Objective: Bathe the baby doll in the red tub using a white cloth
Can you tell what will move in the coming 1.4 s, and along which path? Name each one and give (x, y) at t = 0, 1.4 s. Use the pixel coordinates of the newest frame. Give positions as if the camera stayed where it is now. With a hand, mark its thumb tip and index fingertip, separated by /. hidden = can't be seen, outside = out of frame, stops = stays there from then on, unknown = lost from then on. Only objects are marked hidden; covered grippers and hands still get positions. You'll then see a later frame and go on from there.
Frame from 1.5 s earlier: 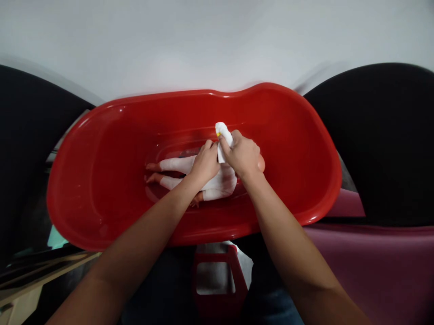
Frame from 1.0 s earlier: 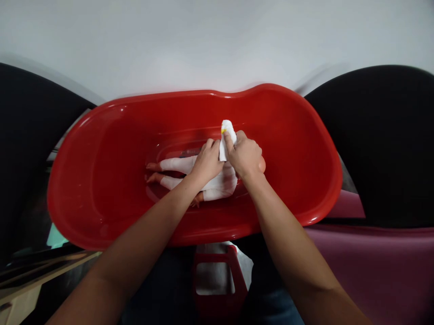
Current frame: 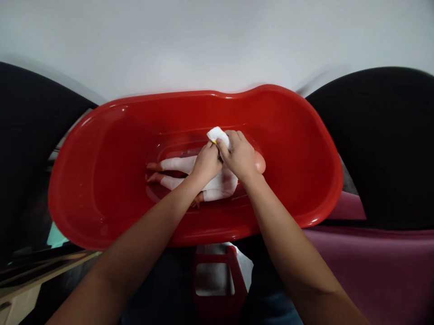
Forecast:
right hand: (216, 139)/(219, 137) (223, 137)/(227, 140)

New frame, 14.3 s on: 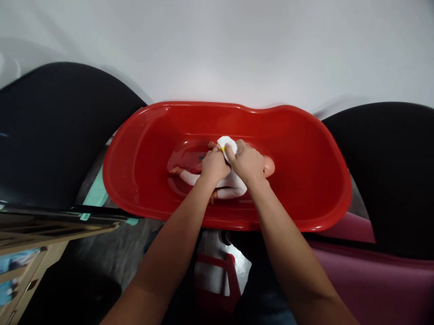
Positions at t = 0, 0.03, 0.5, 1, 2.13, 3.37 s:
white cloth with yellow mark: (228, 146) (228, 145) (237, 142) (224, 145) (221, 145) (222, 149)
right hand: (227, 143)/(234, 150) (228, 142)/(235, 150) (245, 136)/(241, 152) (228, 142)/(227, 138) (228, 141)/(227, 138) (221, 150)/(223, 143)

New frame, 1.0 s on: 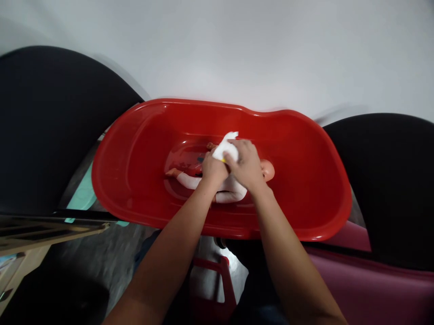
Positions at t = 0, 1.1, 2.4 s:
right hand: (231, 146)/(229, 141) (231, 145)/(230, 141) (223, 154)/(225, 146)

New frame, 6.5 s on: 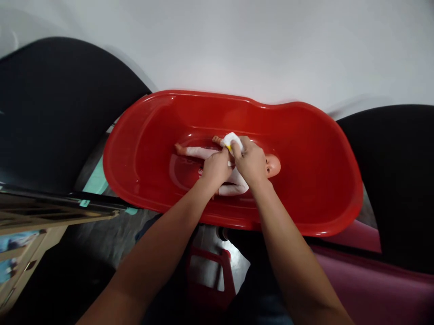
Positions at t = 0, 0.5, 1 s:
right hand: (232, 140)/(232, 145) (244, 137)/(240, 152) (237, 143)/(237, 151)

